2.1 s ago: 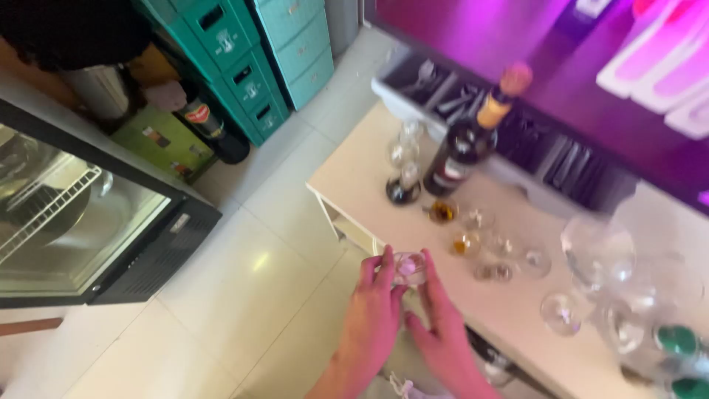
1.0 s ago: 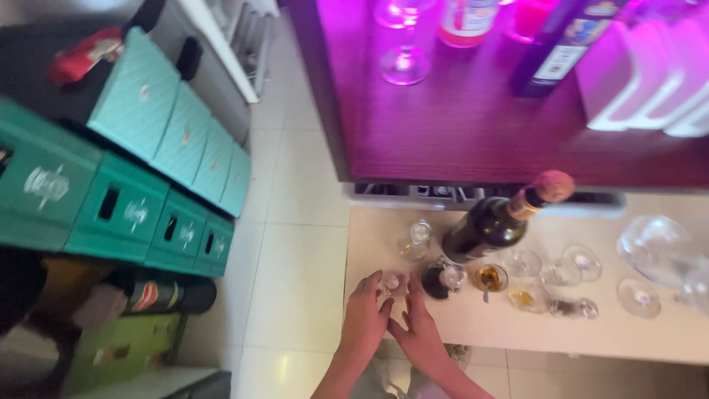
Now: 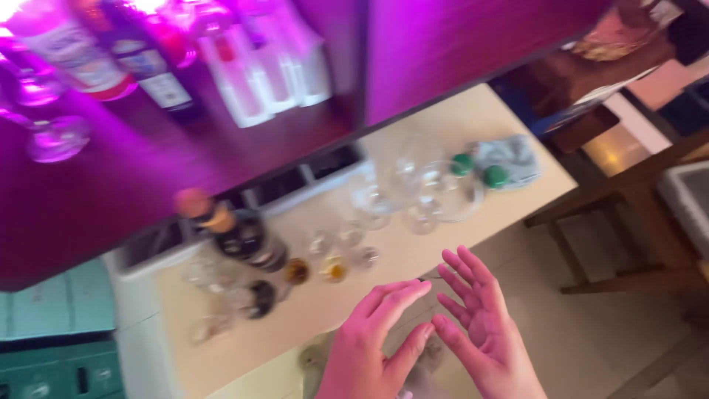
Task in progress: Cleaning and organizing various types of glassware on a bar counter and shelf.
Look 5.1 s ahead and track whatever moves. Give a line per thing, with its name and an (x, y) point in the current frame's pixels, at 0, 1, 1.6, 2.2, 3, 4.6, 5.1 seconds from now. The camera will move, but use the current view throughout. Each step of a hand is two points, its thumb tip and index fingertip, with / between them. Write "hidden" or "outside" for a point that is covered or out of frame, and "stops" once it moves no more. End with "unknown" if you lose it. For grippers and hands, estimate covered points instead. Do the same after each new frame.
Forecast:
tall stemmed glass: hidden hidden outside outside outside outside (560, 9)
left hand: (427, 331)/(425, 284) (576, 128)/(570, 96) (578, 11)/outside outside outside outside (579, 26)/(545, 28)
right hand: (437, 324)/(462, 250) (634, 114)/(643, 54) outside outside outside outside (538, 58)/(536, 23)

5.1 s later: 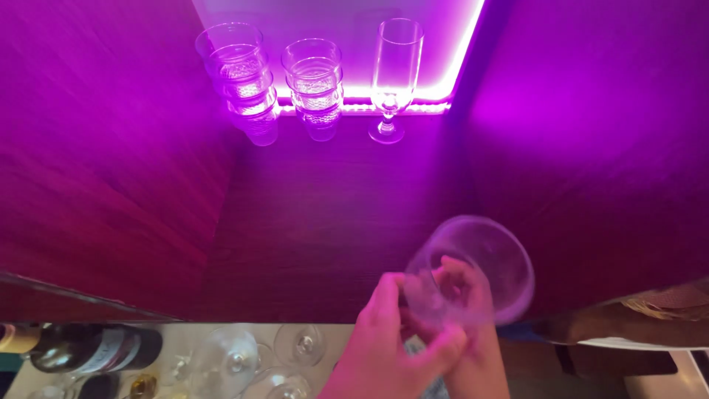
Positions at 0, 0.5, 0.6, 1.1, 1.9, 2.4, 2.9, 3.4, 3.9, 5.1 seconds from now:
tall stemmed glass: (460, 279) outside outside outside outside (488, 397) (476, 381) (433, 380) (399, 364) (387, 337)
blue cleaning cloth: (417, 362) (417, 362) (417, 362) (417, 362) (422, 359) (418, 316) stops
left hand: (454, 333)/(429, 291) outside outside outside outside/(435, 393) (440, 376)/(437, 335) (436, 379)/(426, 336) outside/(399, 368) outside/(382, 384) outside
right hand: (420, 319)/(444, 266) outside (510, 398)/(476, 380) outside/(477, 392) outside/(491, 371) outside/(482, 367) outside/(472, 354) outside/(428, 355) (384, 392)/(390, 357) (397, 389)/(404, 326)

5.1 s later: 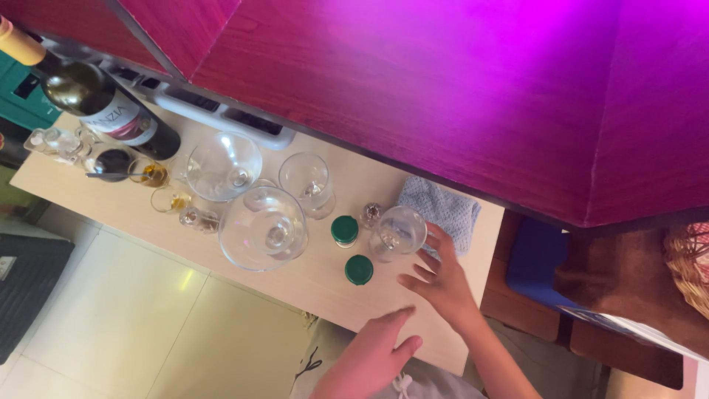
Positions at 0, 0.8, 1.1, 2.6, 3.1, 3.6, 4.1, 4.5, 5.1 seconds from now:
tall stemmed glass: hidden outside outside outside outside outside outside outside (493, 270)
left hand: (419, 341)/(413, 308) (507, 122)/(506, 38) (512, 0)/outside outside outside outside outside (516, 115)/outside (459, 309)/(452, 243)
right hand: (400, 280)/(428, 226) (516, 146)/(560, 27) (526, 51)/outside outside outside outside outside (506, 123)/(585, 40) (438, 302)/(483, 250)

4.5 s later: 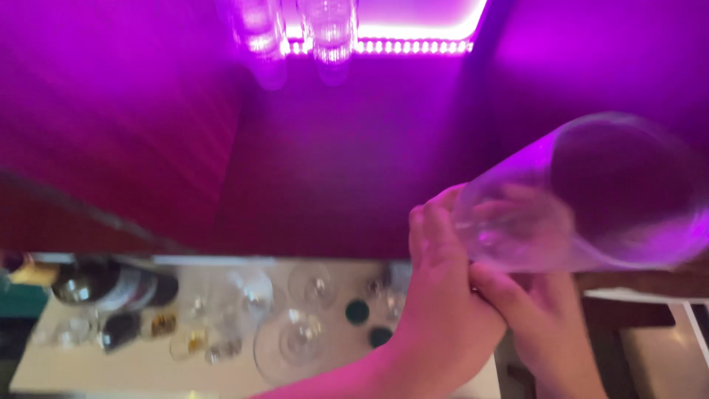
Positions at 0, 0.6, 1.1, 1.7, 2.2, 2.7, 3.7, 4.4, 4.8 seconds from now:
tall stemmed glass: (565, 205) (503, 355) (445, 332) (436, 320) (433, 306) stops
left hand: (484, 267)/(458, 187) (487, 389)/(459, 330) (438, 355)/(414, 316) (434, 351)/(398, 312) (450, 388)/(428, 357) outside/(492, 333) (286, 205)/(286, 145) (293, 144)/(289, 115) (310, 102)/(286, 75)
right hand: (479, 273)/(505, 195) (467, 386)/(483, 323) (431, 357)/(431, 311) (425, 346)/(420, 306) (444, 342)/(441, 290) outside/(495, 334) (316, 205)/(348, 130) (311, 159)/(346, 98) (305, 90)/(346, 47)

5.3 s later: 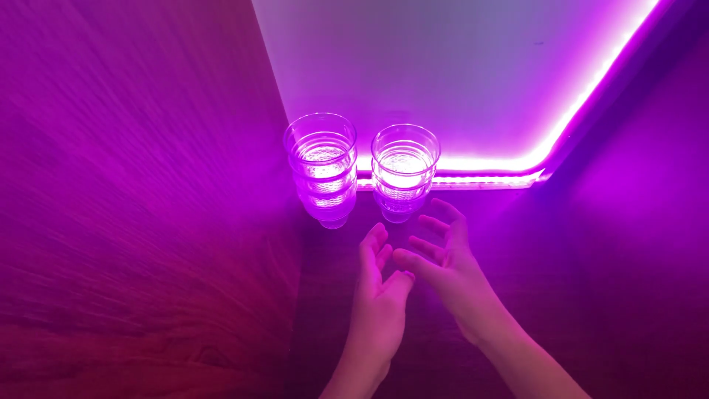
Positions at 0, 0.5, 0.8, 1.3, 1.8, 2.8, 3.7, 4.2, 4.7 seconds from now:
stack of clear textured tumblers: (403, 170) (403, 170) (399, 170) (403, 186) (413, 212) outside outside outside outside
left hand: (407, 270)/(381, 223) (398, 245)/(371, 197) (398, 244)/(372, 193) (407, 259)/(374, 205) (424, 281)/(371, 215) outside outside outside outside
right hand: (401, 258)/(434, 204) (390, 223)/(427, 173) (383, 223)/(417, 168) (380, 231)/(402, 183) (394, 266)/(408, 220) outside outside outside outside

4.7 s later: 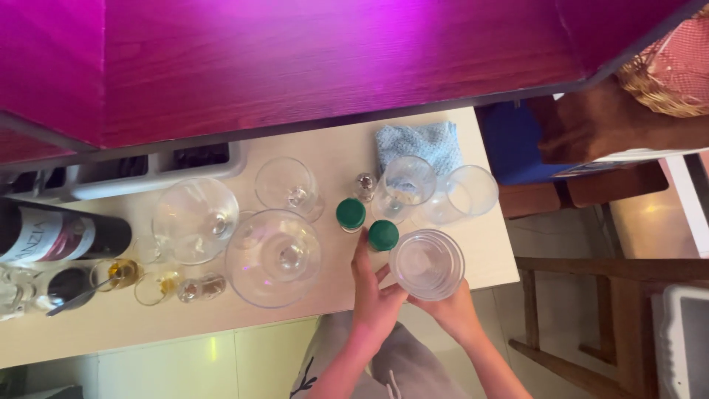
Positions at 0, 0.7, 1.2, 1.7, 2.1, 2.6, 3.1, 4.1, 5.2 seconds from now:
stack of clear textured tumblers: (427, 264) (397, 266) (370, 279) (343, 290) (311, 293) (298, 292) (298, 292) (298, 292) hidden
green-lidded spice jar: (382, 235) (376, 233) (370, 229) (364, 220) (364, 220) (364, 220) (364, 220) (364, 220) hidden
green-lidded spice jar: (350, 213) (351, 216) (335, 213) (273, 212) (273, 212) (273, 212) (273, 212) (273, 212) hidden
left hand: (414, 279)/(363, 232) (372, 270)/(337, 231) (361, 257)/(332, 218) (355, 258)/(345, 233) (345, 275)/(346, 254) (375, 322)/(351, 287) (333, 376)/(352, 303) (101, 193)/(108, 99) outside
right hand: (406, 295)/(419, 257) (394, 292)/(408, 259) (387, 295)/(398, 265) (377, 297)/(388, 265) (360, 291)/(382, 247) (376, 306)/(395, 264) (423, 344)/(401, 264) (243, 67)/outside outside

